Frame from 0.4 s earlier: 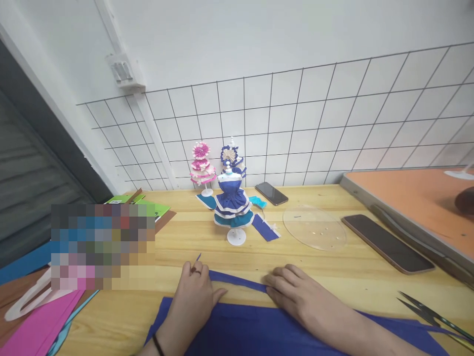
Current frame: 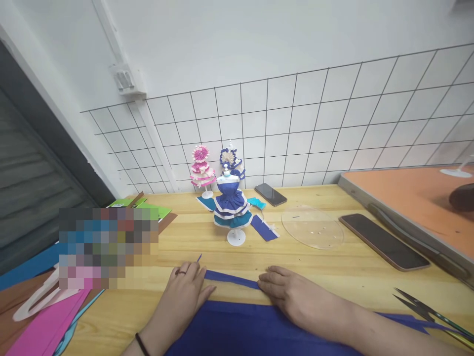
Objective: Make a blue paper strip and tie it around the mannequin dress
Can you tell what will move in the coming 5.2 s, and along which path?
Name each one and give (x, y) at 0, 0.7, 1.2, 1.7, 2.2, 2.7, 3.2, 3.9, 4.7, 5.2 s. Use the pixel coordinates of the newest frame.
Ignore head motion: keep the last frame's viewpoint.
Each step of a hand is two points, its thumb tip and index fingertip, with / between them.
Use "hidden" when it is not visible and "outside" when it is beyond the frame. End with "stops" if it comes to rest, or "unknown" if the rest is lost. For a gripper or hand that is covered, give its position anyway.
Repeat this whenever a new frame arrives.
long blue paper strip: (250, 284) (250, 284) (253, 284) (248, 284) (237, 282) (235, 284) (227, 283) (220, 279) (219, 273) (219, 273)
left hand: (209, 284)/(207, 273) (240, 311)/(231, 277) (235, 309)/(231, 277) (234, 307)/(232, 278) (235, 311)/(232, 278) (216, 283)/(219, 262) (213, 285)/(216, 295) (208, 276)/(213, 274) (203, 270)/(208, 269) (200, 269)/(206, 269)
right hand: (270, 302)/(271, 308) (270, 306)/(281, 312) (275, 299)/(267, 302) (256, 274)/(251, 282) (247, 280)/(246, 286) (246, 282)/(246, 290) (234, 288)/(231, 284) (227, 281)/(227, 286) (226, 273)/(228, 274) (227, 273)/(227, 276)

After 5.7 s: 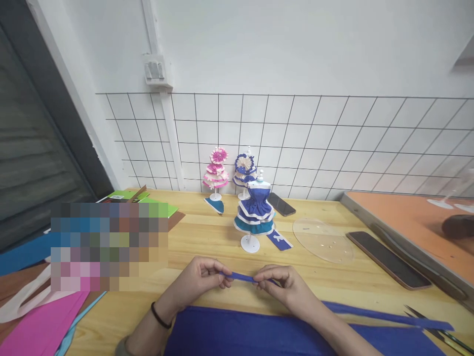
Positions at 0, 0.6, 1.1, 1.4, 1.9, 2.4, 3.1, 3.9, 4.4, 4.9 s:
left hand: (230, 277)/(232, 277) (234, 275)/(224, 267) (234, 279)/(229, 268) (233, 273)/(228, 255) (247, 275)/(245, 287) (223, 253)/(222, 257) (213, 250)/(211, 256) (208, 249)/(207, 254) (208, 249)/(206, 252) (208, 247)/(208, 249)
right hand: (257, 281)/(252, 284) (255, 279)/(256, 291) (248, 281)/(246, 287) (250, 277)/(255, 295) (249, 277)/(246, 295) (250, 289)/(248, 265) (249, 282)/(241, 285) (256, 278)/(253, 284) (257, 279)/(248, 281) (256, 292)/(244, 289)

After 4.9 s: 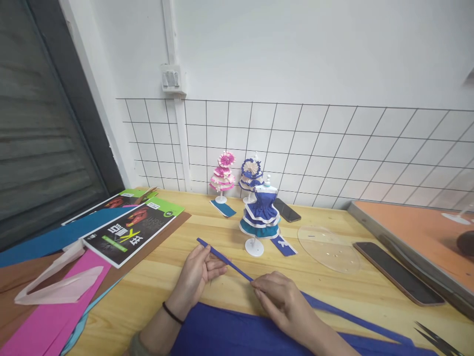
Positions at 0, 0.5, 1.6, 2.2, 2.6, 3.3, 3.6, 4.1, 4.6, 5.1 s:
long blue paper strip: (246, 276) (244, 278) (244, 288) (244, 290) (243, 291) (243, 295) (244, 293) (244, 294) (246, 287) (248, 284)
left hand: (214, 247)/(214, 248) (213, 248)/(210, 251) (221, 252)/(219, 256) (222, 253)/(220, 259) (222, 255)/(220, 260) (228, 253)/(224, 263) (227, 254)/(225, 261) (234, 254)/(230, 262) (233, 256)/(230, 264) (229, 255)/(225, 251)
right hand: (260, 293)/(248, 290) (256, 296)/(245, 295) (245, 297)/(249, 305) (243, 303)/(247, 304) (245, 301)/(246, 307) (245, 304)/(243, 306) (248, 301)/(246, 305) (245, 308)/(241, 276) (245, 298)/(239, 286) (250, 290)/(257, 309)

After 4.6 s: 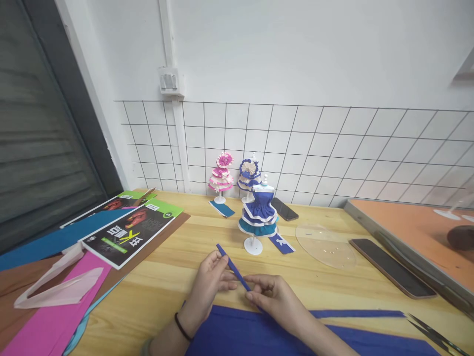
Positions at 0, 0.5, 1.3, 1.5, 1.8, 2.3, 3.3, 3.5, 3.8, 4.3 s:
long blue paper strip: (245, 284) (247, 282) (256, 267) (257, 268) (256, 267) (265, 263) (314, 249) (304, 244) (301, 239) (299, 236)
left hand: (232, 254)/(230, 262) (228, 253)/(224, 250) (229, 252)/(224, 253) (230, 254)/(224, 253) (231, 255)/(226, 249) (239, 262)/(237, 255) (252, 206)/(251, 207) (254, 200)/(251, 202) stops
right hand: (244, 295)/(239, 284) (249, 287)/(256, 305) (262, 271)/(262, 281) (262, 269)/(265, 280) (262, 267)/(265, 278) (274, 261)/(275, 270) (292, 211)/(294, 220) (287, 208)/(290, 215) (289, 206)/(294, 213) (286, 203)/(290, 209)

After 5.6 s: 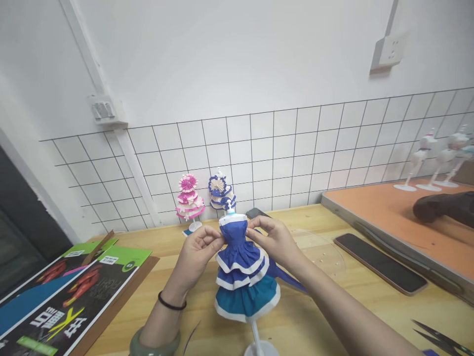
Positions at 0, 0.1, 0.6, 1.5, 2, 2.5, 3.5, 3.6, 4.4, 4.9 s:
long blue paper strip: (284, 276) (285, 280) (284, 284) (281, 295) (282, 298) (285, 288) (288, 304) (286, 299) (369, 323) (292, 307)
mini mannequin in blue and teal dress: (242, 267) (241, 266) (237, 270) (229, 283) (230, 289) (235, 283) (236, 278) (236, 273) (230, 269) (225, 273)
left hand: (226, 239)/(220, 240) (227, 239)/(221, 240) (228, 245)/(223, 242) (226, 253)/(226, 231) (232, 259)/(231, 229) (234, 251)/(228, 219) (222, 234)/(214, 213) (219, 232)/(213, 214) (232, 251)/(218, 215) (225, 251)/(211, 215)
right hand: (246, 230)/(247, 234) (245, 232)/(248, 237) (243, 242)/(247, 245) (237, 258)/(221, 249) (238, 266)/(226, 259) (245, 257)/(238, 263) (246, 252)/(242, 264) (247, 247)/(243, 259) (242, 245)/(233, 249) (238, 252)/(230, 248)

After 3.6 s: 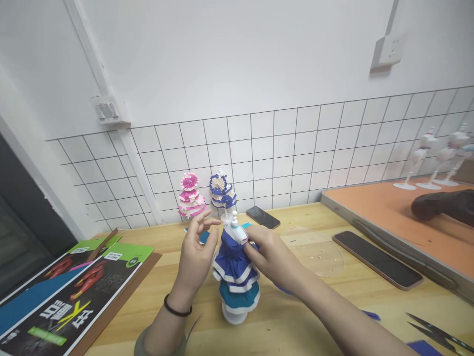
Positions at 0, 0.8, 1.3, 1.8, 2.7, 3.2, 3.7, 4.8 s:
long blue paper strip: (283, 290) (360, 310) (288, 297) (295, 312) (295, 304) (295, 303) (368, 314) (383, 320)
mini mannequin in blue and teal dress: (236, 267) (231, 263) (227, 266) (227, 269) (228, 268) (229, 268) (229, 267) (226, 264)
left hand: (219, 228)/(213, 211) (232, 245)/(219, 212) (225, 246)/(211, 212) (226, 251)/(216, 214) (226, 249)/(217, 217) (228, 250)/(216, 214) (227, 249)/(218, 216) (224, 246)/(227, 228)
right hand: (246, 242)/(242, 253) (241, 239)/(232, 244) (237, 246)/(230, 243) (237, 239)/(233, 248) (240, 243)/(234, 242) (240, 242)/(235, 243) (241, 247)/(238, 255) (238, 252)/(233, 252)

